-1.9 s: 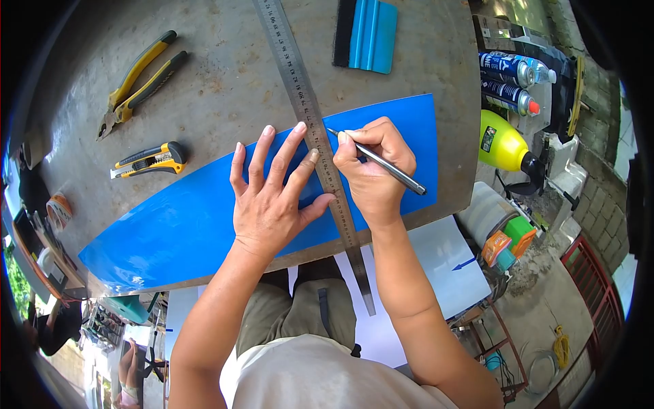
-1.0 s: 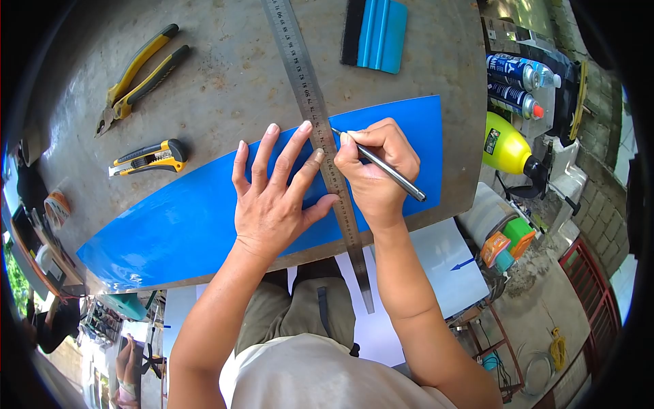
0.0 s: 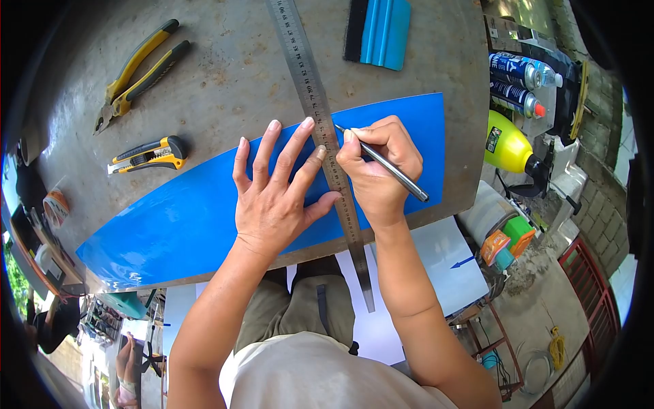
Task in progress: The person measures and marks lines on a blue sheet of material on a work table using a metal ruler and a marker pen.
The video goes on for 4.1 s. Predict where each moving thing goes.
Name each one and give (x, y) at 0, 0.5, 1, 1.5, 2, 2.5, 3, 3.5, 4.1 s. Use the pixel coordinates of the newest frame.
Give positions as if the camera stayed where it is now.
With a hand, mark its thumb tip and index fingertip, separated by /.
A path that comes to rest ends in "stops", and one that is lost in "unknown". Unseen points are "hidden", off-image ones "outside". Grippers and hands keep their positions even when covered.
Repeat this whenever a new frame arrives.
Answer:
long metal ruler: (329, 145) (329, 144) (328, 143) (331, 151) (333, 160) (338, 184) (339, 189) (339, 192) (341, 196)
black marker pen: (383, 163) (389, 160) (389, 160) (434, 266) (406, 283) (370, 266) (368, 263) (373, 258) (379, 252)
right hand: (347, 133)/(357, 137) (346, 135)/(361, 136) (351, 133)/(362, 136) (418, 246)/(409, 241) (395, 266)/(388, 263) (360, 261)/(362, 253) (356, 255)/(358, 248) (355, 250)/(355, 248) (353, 244)/(352, 244)

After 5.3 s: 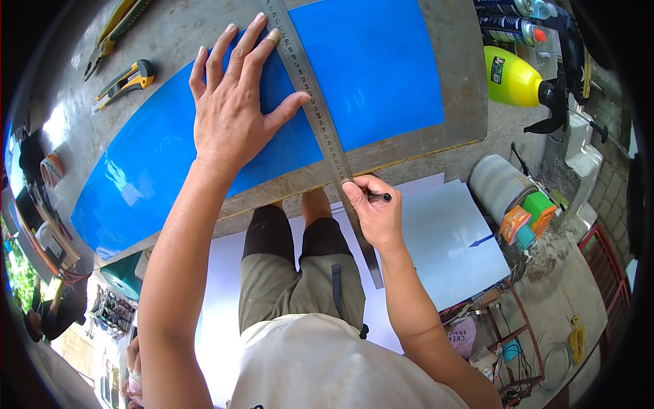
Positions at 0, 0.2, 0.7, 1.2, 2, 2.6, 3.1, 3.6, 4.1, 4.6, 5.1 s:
black marker pen: (376, 196) (377, 197) (376, 196) (387, 200) (388, 178) (387, 175) (385, 173) (386, 179) (384, 169) (384, 173) (381, 173)
right hand: (344, 185)/(344, 186) (343, 185)/(344, 186) (344, 185)/(344, 186) (365, 181)/(363, 181) (354, 153)/(365, 151) (349, 150)/(361, 152) (347, 146)/(359, 147) (348, 154)/(362, 155) (346, 142)/(358, 144) stops

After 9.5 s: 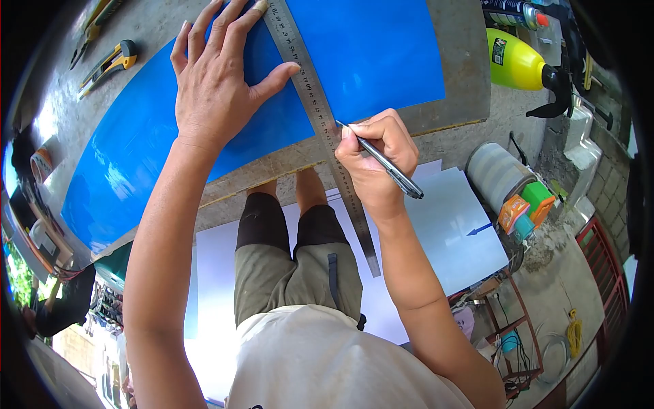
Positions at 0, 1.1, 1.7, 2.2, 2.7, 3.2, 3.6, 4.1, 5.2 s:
long metal ruler: hidden (323, 76) (252, 138) (300, 219) (341, 220) (382, 158) (351, 127) (284, 110) (319, 103)
black marker pen: (380, 158) (380, 226) (326, 317) (325, 358) (299, 370) (305, 358) (335, 316) (329, 288) (346, 283)
yellow and black utility knife: (108, 67) (108, 67) (108, 67) (108, 67) (108, 67) (108, 67) (103, 43) (75, 37) (39, 99)
pliers with yellow and black handles: (95, 27) (95, 27) (95, 27) (95, 27) (95, 27) (95, 27) (99, 14) hidden hidden
right hand: (340, 129)/(356, 133) (348, 206)/(347, 192) (289, 293)/(291, 279) (297, 336)/(299, 319) (275, 341)/(280, 327) (283, 329)/(288, 316) (312, 291)/(313, 278) (304, 267)/(303, 257) (320, 260)/(318, 252)

